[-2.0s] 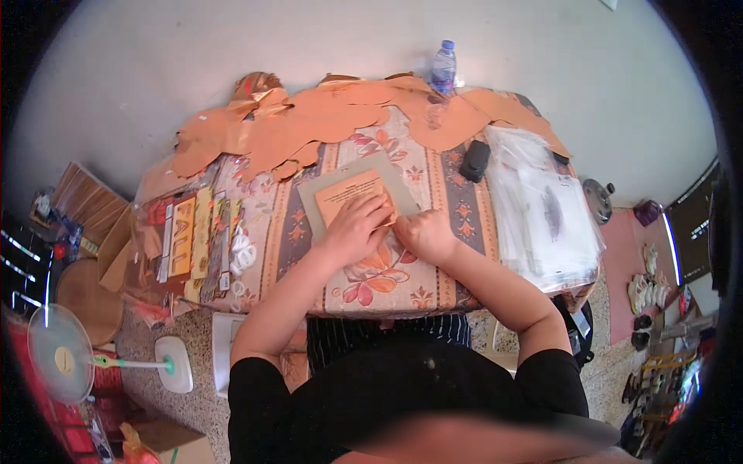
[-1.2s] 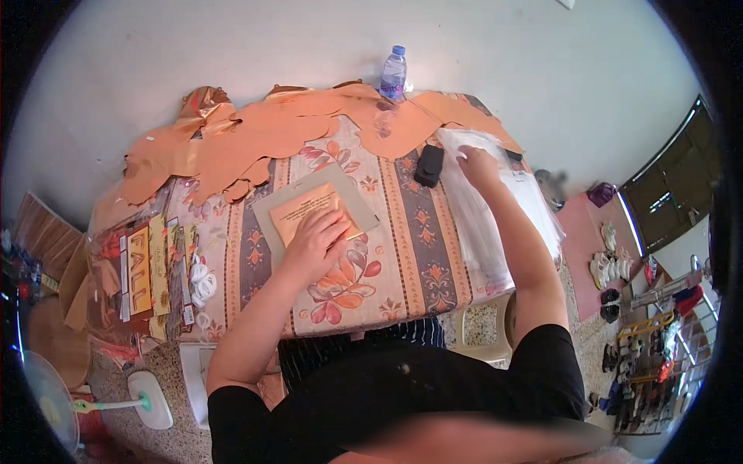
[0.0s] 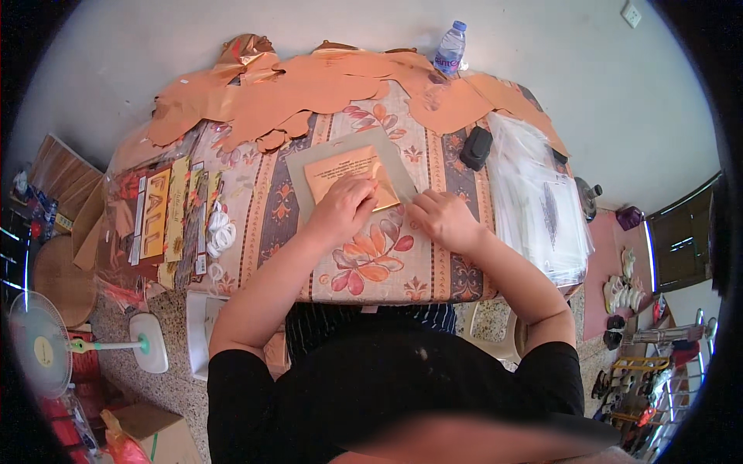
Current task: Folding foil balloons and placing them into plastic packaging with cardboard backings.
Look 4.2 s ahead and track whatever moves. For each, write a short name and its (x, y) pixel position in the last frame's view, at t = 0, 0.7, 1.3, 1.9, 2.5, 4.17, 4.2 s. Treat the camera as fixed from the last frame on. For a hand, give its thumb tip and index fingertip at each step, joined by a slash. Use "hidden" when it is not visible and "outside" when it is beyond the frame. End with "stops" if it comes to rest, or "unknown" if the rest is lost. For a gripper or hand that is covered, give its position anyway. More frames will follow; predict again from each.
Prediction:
plastic packet with folded foil balloon and cardboard backing: (351, 180) (349, 180) (351, 181) (351, 182) (352, 182) (331, 223) (330, 223)
left hand: (374, 201)/(371, 193) (374, 205)/(372, 197) (334, 206)/(336, 182) (338, 204)/(339, 182) (340, 206)/(341, 183) (321, 300)/(318, 282) (321, 300)/(318, 283)
right hand: (417, 221)/(415, 212) (411, 202)/(409, 196) (363, 240)/(362, 229) (347, 244)/(349, 238) (354, 247)/(353, 241) (397, 246)/(402, 230) (398, 245)/(403, 230)

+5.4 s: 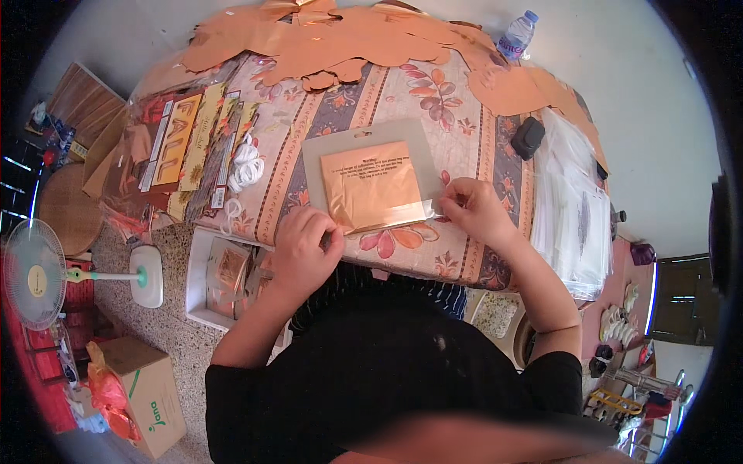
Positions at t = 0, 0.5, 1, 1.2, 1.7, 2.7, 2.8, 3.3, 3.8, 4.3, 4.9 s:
plastic packet with folded foil balloon and cardboard backing: (369, 182) (370, 182) (378, 180) (379, 181) (371, 198) (376, 205) (376, 211) (213, 297) (261, 307) (225, 290) (210, 294)
thin clear adhesive liner strip: hidden hidden hidden hidden (487, 204) (444, 213) (444, 221) (421, 219) (427, 219) (429, 218) (423, 219)
left hand: (335, 228)/(331, 229) (323, 229)/(318, 227) (310, 215)/(306, 202) (364, 251)/(368, 214) (311, 254)/(312, 260) (326, 236)/(329, 227) (330, 240)/(327, 225) (189, 301)/(200, 288) (244, 315)/(251, 309) (220, 310)/(232, 307) (279, 272)/(281, 277)
right hand: (444, 202)/(447, 204) (444, 201)/(447, 192) (445, 199)/(444, 183) (447, 199)/(444, 184) (442, 210)/(441, 205) (435, 221)/(429, 218) (430, 236)/(424, 233) (445, 214)/(437, 213) (449, 211)/(442, 213) (450, 209)/(443, 209) (443, 209)/(439, 208)

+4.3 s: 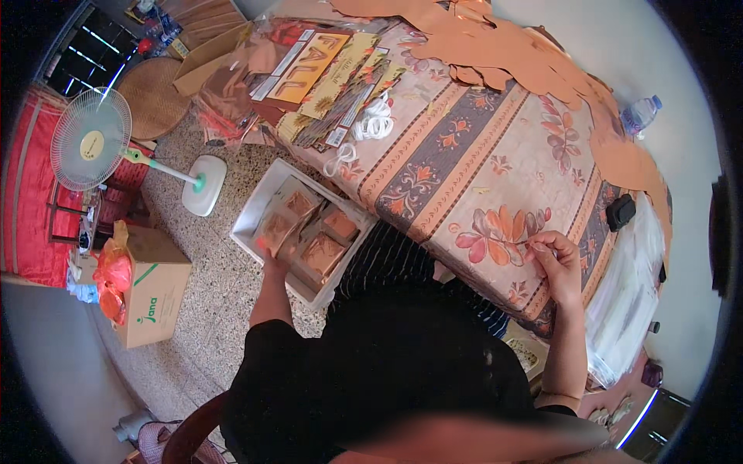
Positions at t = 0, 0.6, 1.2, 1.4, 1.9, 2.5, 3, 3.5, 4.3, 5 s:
large rose-gold foil balloon: (511, 55) (511, 55) (511, 55) (515, 55) (528, 59) (520, 73) (520, 74) (520, 48) (510, 100) (540, 166)
left hand: (263, 245)/(276, 247) (348, 233)/(346, 239) (448, 59)/(445, 57) (469, 75)/(464, 69) (480, 60)/(480, 58) (482, 74)/(483, 71) (472, 73)/(472, 70) (452, 16)/(447, 19) (558, 229)/(557, 220) (485, 154)/(494, 125)
right hand: (536, 243)/(530, 240) (530, 240)/(527, 238) (527, 235)/(523, 229) (529, 235)/(525, 228) (525, 224)/(524, 214) (545, 106)/(545, 107) (543, 111)/(543, 112) (547, 109)/(545, 106) (569, 108)/(568, 113) (621, 117)/(622, 109)

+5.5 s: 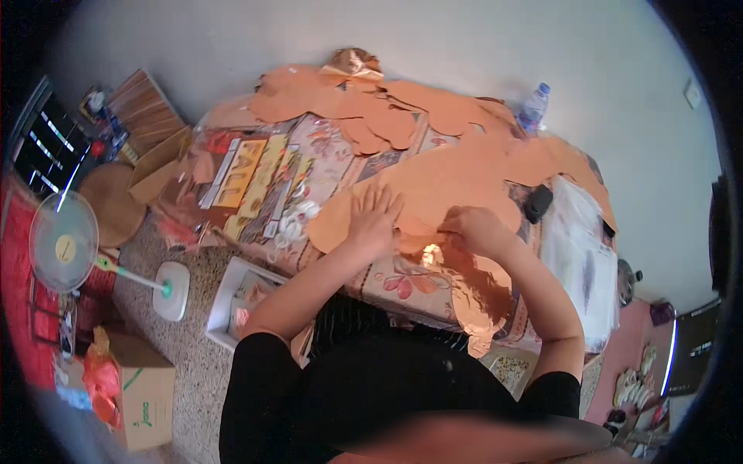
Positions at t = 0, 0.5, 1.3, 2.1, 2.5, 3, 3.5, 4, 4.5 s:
large rose-gold foil balloon: (447, 197) (440, 210) (436, 207) (439, 208) (435, 210) (437, 212) (443, 209) stops
small white ribbon coil: hidden hidden (287, 227) (299, 189) (318, 188) stops
left hand: (396, 236)/(397, 195) (302, 229)/(295, 212) (310, 234)/(300, 224) (307, 219)/(298, 202) (308, 210)/(302, 186) (100, 307)/(104, 300) (131, 326)/(142, 320) (171, 341)/(186, 337) (362, 288)/(375, 283)
right hand: (451, 236)/(443, 232) (467, 271)/(444, 264) (445, 273)/(432, 262) (452, 272)/(436, 262) (447, 270)/(437, 257) (431, 266)/(431, 240) (427, 265)/(426, 240) (430, 265)/(428, 241) (434, 266)/(431, 242)

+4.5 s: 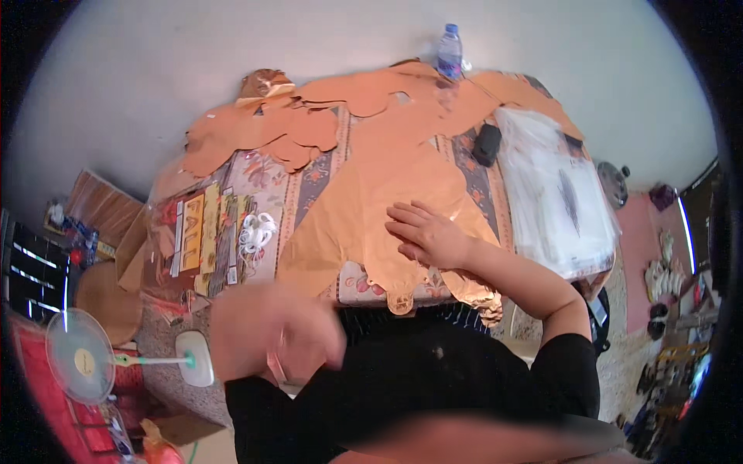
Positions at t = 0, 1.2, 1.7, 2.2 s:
left hand: (329, 307)/(342, 295) (370, 184)/(366, 161) (359, 192)/(355, 165) (359, 185)/(354, 158)
right hand: (404, 249)/(392, 227) (409, 218)/(398, 185) (398, 252)/(385, 214) (396, 253)/(385, 212)

